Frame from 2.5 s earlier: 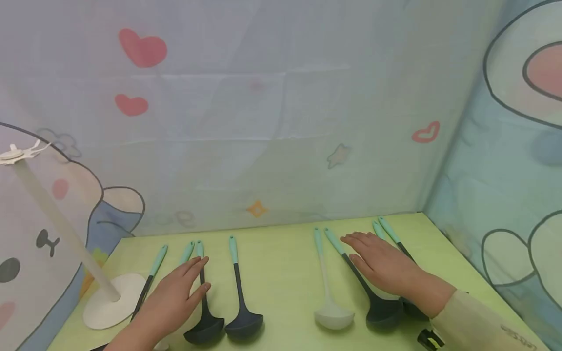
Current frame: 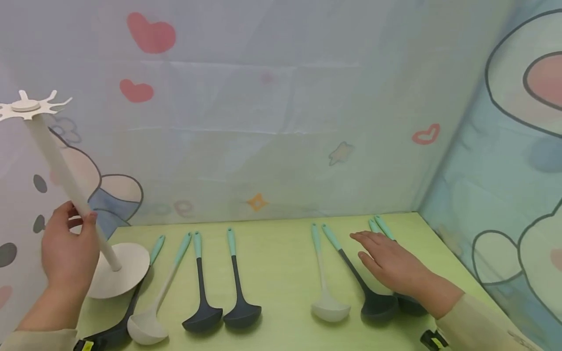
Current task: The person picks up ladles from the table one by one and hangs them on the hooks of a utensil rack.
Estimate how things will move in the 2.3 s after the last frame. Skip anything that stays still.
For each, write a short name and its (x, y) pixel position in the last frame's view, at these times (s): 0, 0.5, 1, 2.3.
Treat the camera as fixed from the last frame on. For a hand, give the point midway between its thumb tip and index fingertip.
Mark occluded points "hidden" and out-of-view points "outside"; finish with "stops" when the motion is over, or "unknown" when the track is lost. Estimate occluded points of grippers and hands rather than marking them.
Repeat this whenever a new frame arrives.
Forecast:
white utensil rack: (76, 195) (149, 181) (205, 179) (262, 196)
left hand: (109, 204) (179, 193) (229, 193) (275, 201)

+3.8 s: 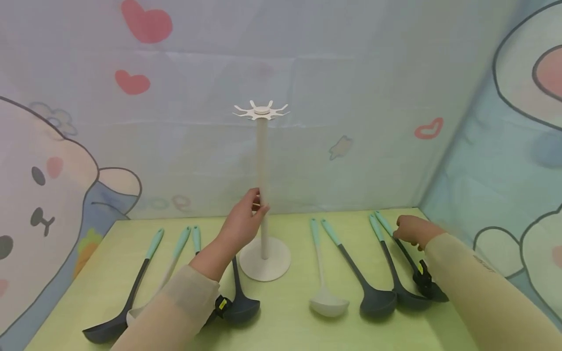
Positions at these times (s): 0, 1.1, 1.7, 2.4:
black ladle with mint handle: (404, 251) (406, 250) (410, 233) (356, 194)
right hand: (395, 225) (396, 229) (396, 204) (352, 173)

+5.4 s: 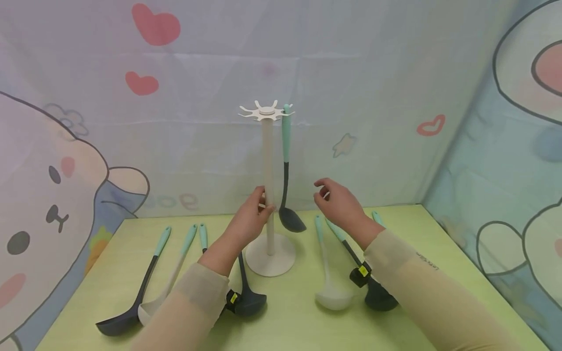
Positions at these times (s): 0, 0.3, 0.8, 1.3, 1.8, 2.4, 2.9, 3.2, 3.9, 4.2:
black ladle with mint handle: (378, 220) (378, 220) (378, 220) (378, 220) (396, 260) (396, 260) (399, 253) (399, 240) (378, 206) (348, 197)
right hand: (320, 189) (338, 195) (358, 212) (381, 220) (385, 227) (386, 231) (389, 223) (390, 207) (369, 174) (345, 170)

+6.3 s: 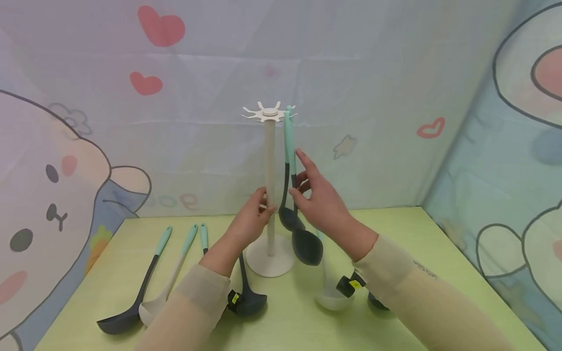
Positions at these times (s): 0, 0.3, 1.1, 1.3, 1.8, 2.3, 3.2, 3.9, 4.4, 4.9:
black ladle with mint handle: (360, 264) (360, 264) (360, 264) (360, 264) (360, 264) (360, 264) (360, 263) (363, 255) (359, 223) (344, 200)
right hand: (300, 171) (299, 173) (320, 189) (326, 194) (336, 213) (344, 227) (348, 234) (351, 220) (355, 189) (343, 167)

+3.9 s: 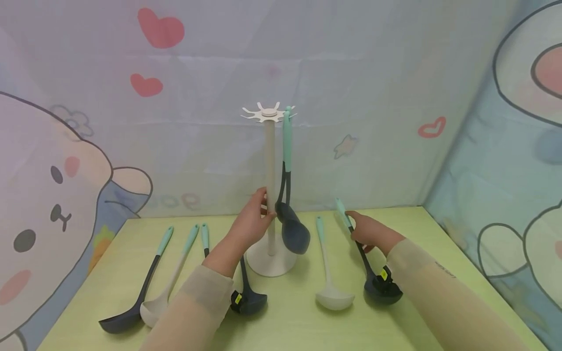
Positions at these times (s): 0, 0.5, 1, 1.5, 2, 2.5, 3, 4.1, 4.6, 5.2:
black ladle with mint handle: (363, 254) (358, 223) (342, 200) (319, 202) (312, 207) (307, 207) (304, 208) (284, 197) stops
right hand: (351, 220) (356, 189) (342, 167) (318, 172) (309, 177) (305, 177) (303, 178) (291, 175) (294, 183) (321, 204)

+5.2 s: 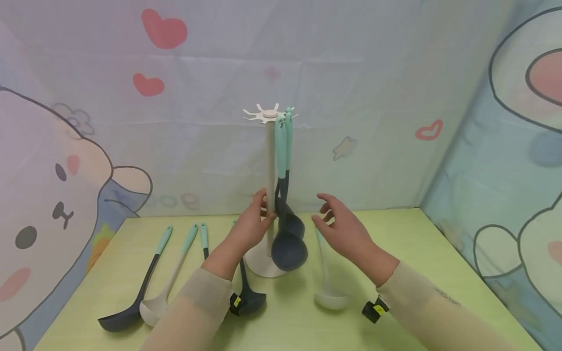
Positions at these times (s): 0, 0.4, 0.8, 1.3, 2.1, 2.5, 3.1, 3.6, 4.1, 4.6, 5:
right hand: (319, 204) (336, 213) (355, 225) (363, 227) (365, 226) (365, 228) (362, 231) (345, 230) (331, 232) (326, 236) (324, 244)

